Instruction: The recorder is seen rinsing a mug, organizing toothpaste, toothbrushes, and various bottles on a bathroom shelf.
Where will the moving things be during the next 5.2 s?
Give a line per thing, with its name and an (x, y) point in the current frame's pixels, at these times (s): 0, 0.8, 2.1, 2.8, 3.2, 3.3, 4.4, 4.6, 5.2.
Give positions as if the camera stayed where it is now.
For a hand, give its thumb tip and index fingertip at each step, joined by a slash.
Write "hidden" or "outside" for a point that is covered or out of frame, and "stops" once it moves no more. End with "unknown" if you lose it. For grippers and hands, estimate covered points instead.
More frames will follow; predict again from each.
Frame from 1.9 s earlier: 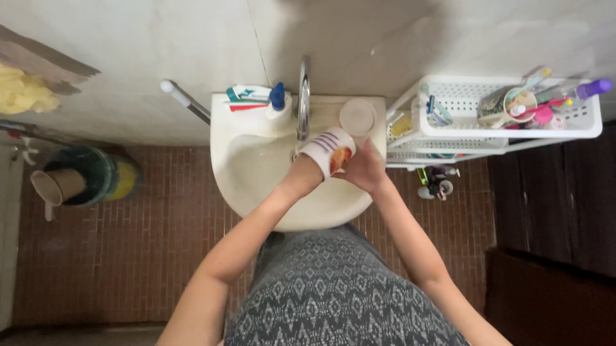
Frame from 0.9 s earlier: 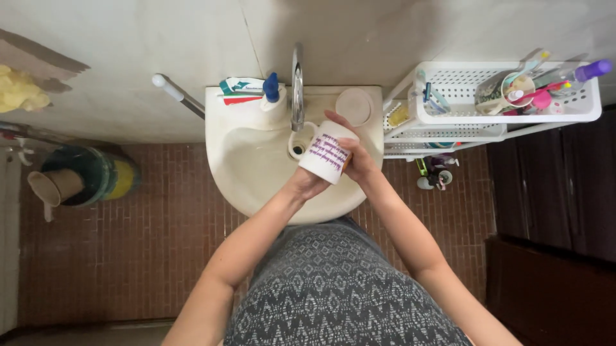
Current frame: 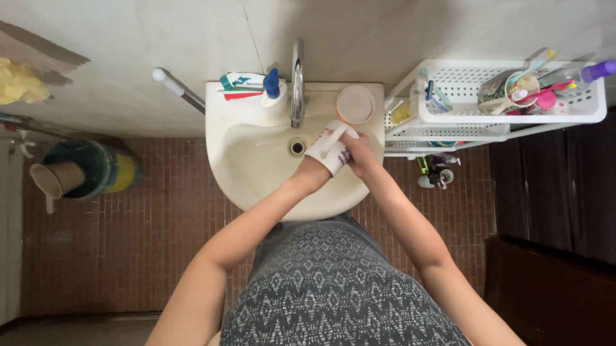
white printed mug: (332, 147) (339, 157) (339, 152) (338, 144) (332, 148) (334, 154) (350, 145) (343, 147) (342, 149)
left hand: (342, 153)/(344, 141) (349, 168)/(351, 155) (346, 175)/(340, 157) (357, 175)/(349, 157) (328, 133)/(337, 134) (328, 134)/(336, 133) (334, 163)/(342, 148) (335, 146)/(344, 141) (344, 163)/(364, 148)
right hand: (336, 133)/(334, 132) (347, 141)/(328, 130) (354, 133)/(344, 133) (358, 126)/(347, 123) (348, 142)/(347, 128) (347, 156)/(349, 135) (363, 127)/(353, 129) (352, 140)/(351, 119) (352, 130)/(344, 130)

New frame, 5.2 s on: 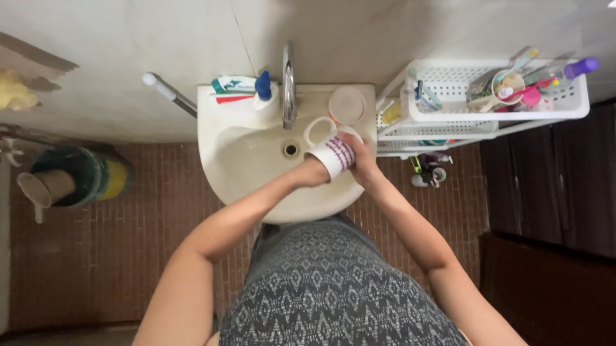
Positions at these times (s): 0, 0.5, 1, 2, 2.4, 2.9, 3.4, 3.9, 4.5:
white printed mug: (335, 154) (331, 148) (332, 153) (344, 164) (336, 162) (340, 158) (329, 157) (339, 148) (341, 152)
left hand: (337, 168)/(356, 151) (343, 149)/(352, 144) (332, 146)/(344, 143) (358, 173)/(367, 156) (351, 177)/(361, 160) (353, 163)/(360, 148) (338, 169)/(346, 159) (352, 165)/(359, 151) (322, 149)/(332, 146)
right hand: (344, 135)/(336, 135) (349, 130)/(336, 129) (350, 142)/(338, 130) (355, 172)/(344, 140) (339, 142)/(336, 138) (357, 157)/(345, 129) (333, 146)/(333, 130) (349, 129)/(339, 119) (359, 135)/(343, 128)

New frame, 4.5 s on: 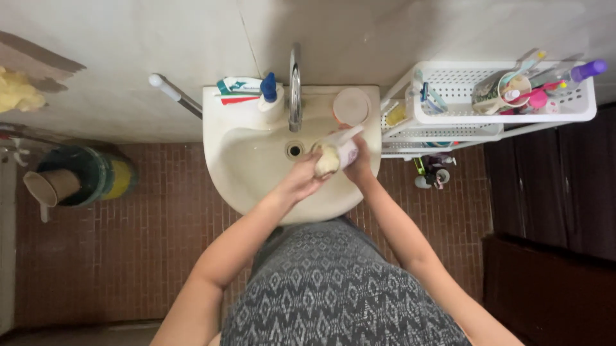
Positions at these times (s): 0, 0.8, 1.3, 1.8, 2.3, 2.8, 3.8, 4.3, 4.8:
white printed mug: (339, 152) (351, 158) (344, 157) (350, 177) (346, 165) (320, 162) (306, 164) (306, 161) (297, 149)
round yellow smiley sponge: (326, 161) (299, 158) (313, 138) (346, 100) stops
left hand: (320, 149)/(331, 146) (287, 161)/(300, 155) (314, 153)/(299, 135) (343, 136)/(337, 112) (299, 118)/(299, 122) (316, 135)/(320, 139) (304, 146)/(303, 138) (299, 143)/(303, 136) (291, 146)/(277, 149)
right hand: (357, 135)/(342, 127) (364, 142)/(343, 136) (364, 151)/(343, 147) (365, 171)/(342, 169) (360, 160)/(339, 158) (331, 153)/(307, 161) (310, 148)/(292, 167) (311, 142)/(292, 164) (305, 137)/(292, 139)

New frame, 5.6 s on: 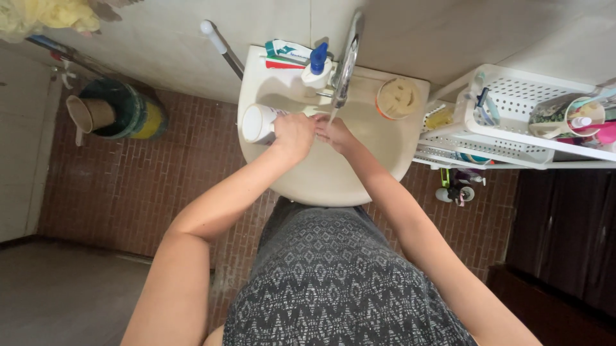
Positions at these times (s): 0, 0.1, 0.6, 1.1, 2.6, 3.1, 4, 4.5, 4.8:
white printed mug: (263, 124) (260, 121) (318, 136) (327, 147) (314, 143) (336, 153) (337, 145) (344, 157) (356, 160)
chrome faucet lever: (325, 95) (325, 95) (325, 95) (325, 95) (325, 95) (325, 95) (325, 95) (343, 96) (351, 106)
left hand: (302, 132)/(304, 131) (301, 129)/(304, 125) (310, 136)/(301, 144) (315, 145)/(309, 146) (297, 139)/(295, 137) (322, 133)/(340, 140) (337, 153)/(328, 115) (342, 111)/(342, 104) (311, 133)/(318, 129)
right hand: (316, 121)/(313, 118) (312, 122)/(310, 117) (350, 104)/(342, 127) (354, 133)/(344, 131) (316, 128)/(325, 117) (343, 152)/(355, 130) (350, 142)/(365, 131) (341, 159)/(354, 144) (347, 163)/(352, 146)

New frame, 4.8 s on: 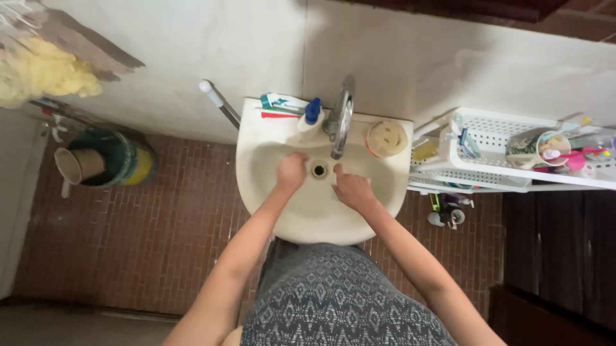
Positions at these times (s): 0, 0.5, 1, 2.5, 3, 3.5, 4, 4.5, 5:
white printed mug: (343, 183) (347, 187) (369, 191) (519, 145) (518, 150) (518, 146) (520, 157) stops
red Colgate toothpaste tube with toothbrush: (279, 114) (282, 114) (311, 115) (303, 169) (302, 170) (298, 170) (295, 170) (317, 181) (410, 173)
white and teal SparklyWhite toothpaste tube: (282, 103) (272, 103) (316, 110) (310, 161) (311, 162) (308, 160) (306, 161) (335, 176) (446, 170)
bunch of blue razors: (468, 143) (468, 143) (468, 143) (468, 143) (468, 143) (468, 143) (489, 138) outside (567, 164)
left hand: (300, 161)/(306, 158) (300, 121)/(300, 115) (296, 116)/(293, 116) (289, 172)/(284, 164) (290, 173)/(285, 165) (289, 174)/(283, 167) (288, 174)/(282, 167) (306, 185)/(304, 181) (388, 173)/(389, 177)
right hand: (335, 186)/(338, 170) (335, 191)/(341, 165) (361, 195)/(359, 174) (517, 148)/(522, 159) (511, 152)/(536, 158) (476, 155)/(506, 138) (446, 145)/(454, 147) (548, 141)/(543, 140) (503, 153)/(519, 151)

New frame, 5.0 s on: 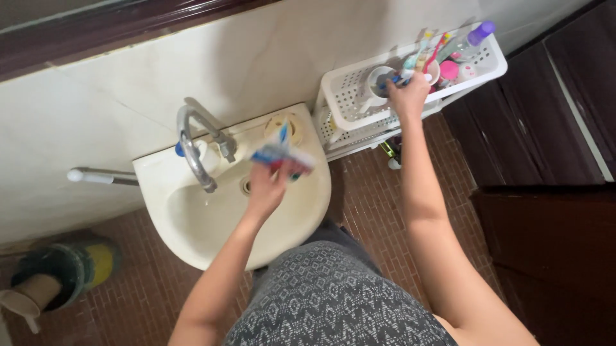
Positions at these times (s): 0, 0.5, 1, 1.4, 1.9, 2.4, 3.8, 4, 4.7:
red Colgate toothpaste tube with toothbrush: (281, 161) (382, 59) (371, 66) stops
white and teal SparklyWhite toothpaste tube: (284, 152) (377, 53) (339, 77) (327, 89) (324, 90) (337, 112) (315, 91) (317, 92) (317, 128)
bunch of blue razors: (399, 79) (413, 79) (402, 79) (383, 87) stops
left hand: (289, 160)/(293, 163) (374, 72)/(363, 69) (334, 87)/(333, 85) (319, 97)/(319, 81) (323, 86)/(321, 78) (326, 112)/(331, 103) (309, 88)/(313, 93) (308, 90)/(311, 98) (301, 114)/(288, 100)
right hand: (387, 81)/(398, 72) (379, 89)/(400, 79) (374, 100)/(399, 75) (371, 107)/(400, 85) (366, 121)/(385, 111) (336, 130)/(352, 106) (326, 127)/(321, 117) (323, 132)/(323, 126) (332, 136)/(337, 127)

